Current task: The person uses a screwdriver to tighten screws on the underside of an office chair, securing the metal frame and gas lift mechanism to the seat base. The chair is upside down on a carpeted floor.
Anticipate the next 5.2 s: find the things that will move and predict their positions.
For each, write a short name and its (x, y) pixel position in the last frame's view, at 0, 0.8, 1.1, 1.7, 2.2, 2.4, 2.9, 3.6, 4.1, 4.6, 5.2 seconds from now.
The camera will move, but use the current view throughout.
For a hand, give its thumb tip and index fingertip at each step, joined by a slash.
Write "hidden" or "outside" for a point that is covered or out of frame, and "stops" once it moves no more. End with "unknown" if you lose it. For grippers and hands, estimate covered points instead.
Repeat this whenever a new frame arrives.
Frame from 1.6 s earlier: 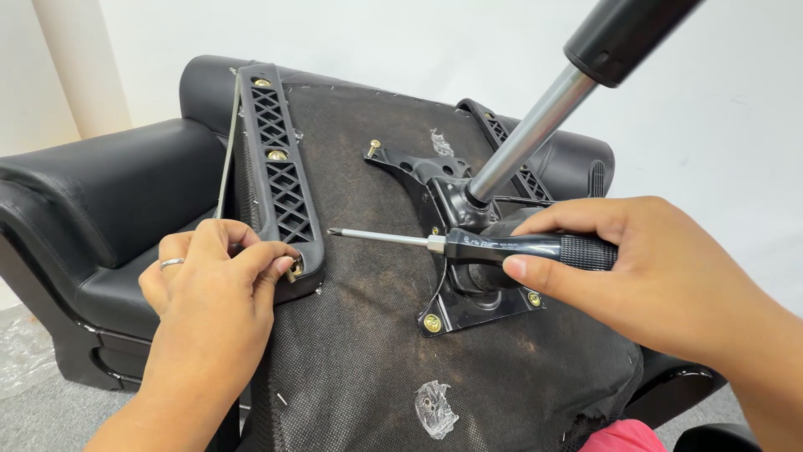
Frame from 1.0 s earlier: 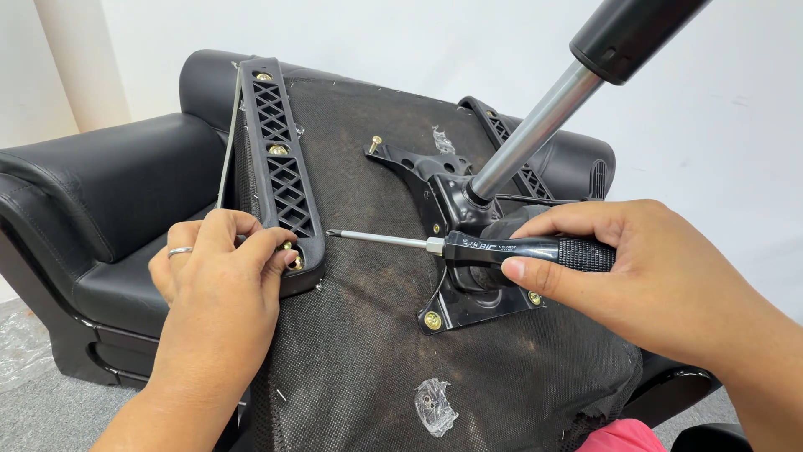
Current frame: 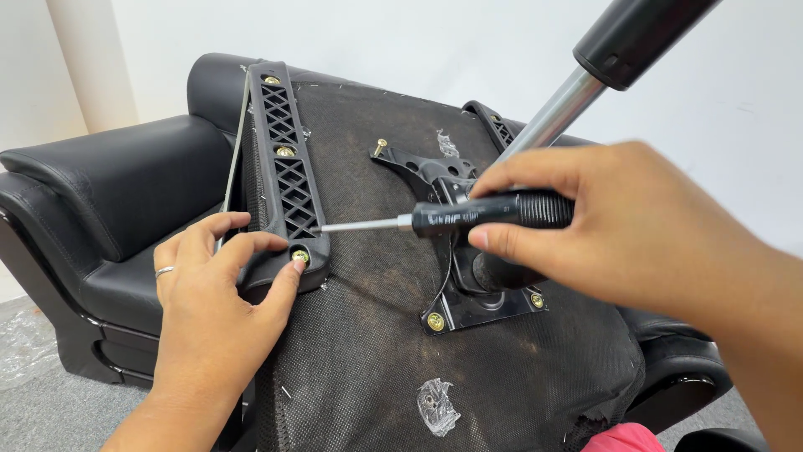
black-handled screwdriver: (454, 217) (412, 195) (385, 180) (376, 174) (405, 193) (405, 187) (406, 194) (402, 186) (385, 177) (379, 176) (387, 173)
right hand: (468, 239)/(464, 201) (446, 213)/(433, 159) (428, 198)/(404, 152) (399, 137)/(398, 112) (482, 139)/(470, 114) (492, 139)/(464, 112) (494, 146)/(474, 98) (503, 119)/(475, 89) (478, 102)/(464, 22) (439, 92)/(417, 32) (429, 115)/(417, 66)

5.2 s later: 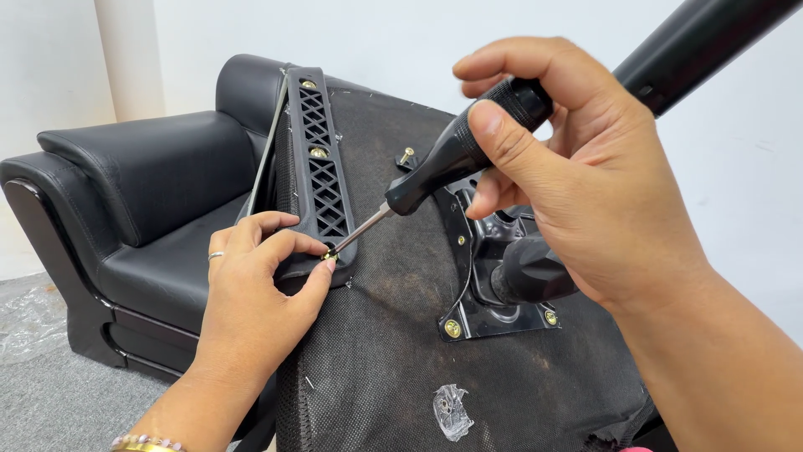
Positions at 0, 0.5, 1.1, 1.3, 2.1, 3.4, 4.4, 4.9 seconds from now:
right hand: (477, 121)/(467, 77) (498, 103)/(490, 69) (531, 101)/(496, 30) (499, 102)/(487, 62) (490, 91)/(489, 99) (478, 109)/(479, 80) (523, 125)/(494, 105) (527, 121)/(482, 114)

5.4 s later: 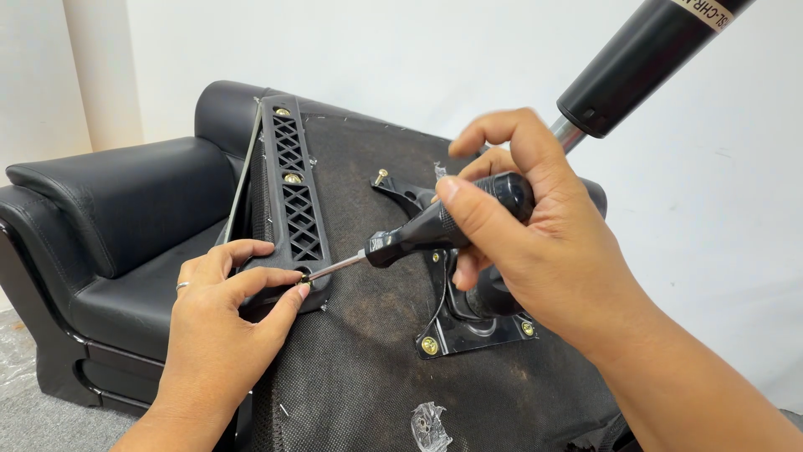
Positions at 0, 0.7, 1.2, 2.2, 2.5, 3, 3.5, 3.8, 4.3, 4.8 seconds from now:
black-handled screwdriver: (414, 235) (400, 215) (400, 214) (404, 202) (397, 193) (410, 195) (405, 211) (402, 201) (402, 196) (395, 193)
right hand: (450, 189)/(456, 164) (466, 155)/(427, 140) (430, 142)/(457, 167) (462, 143)/(448, 147) (427, 123)/(458, 159) (499, 131)/(451, 126) (461, 131)/(475, 176) (485, 126)/(437, 138) (480, 139)/(429, 107) (477, 122)/(431, 117)

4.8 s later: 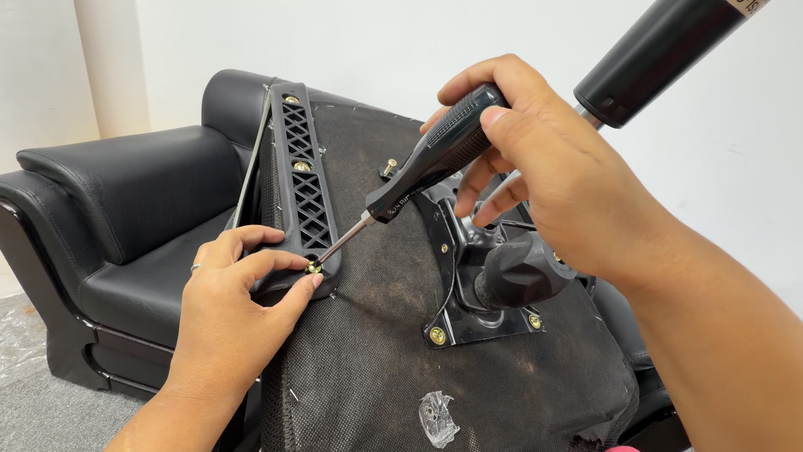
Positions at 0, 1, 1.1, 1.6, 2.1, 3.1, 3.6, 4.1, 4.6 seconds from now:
black-handled screwdriver: (406, 181) (408, 186) (408, 187) (412, 191) (409, 195) (411, 192) (409, 186) (411, 187) (417, 194)
right hand: (492, 109)/(443, 104) (453, 106)/(435, 118) (458, 104)/(428, 119) (453, 136)/(452, 141) (459, 125)/(485, 160) (474, 101)/(447, 121) (464, 128)/(458, 135) (467, 135)/(443, 133) (506, 142)/(453, 111)

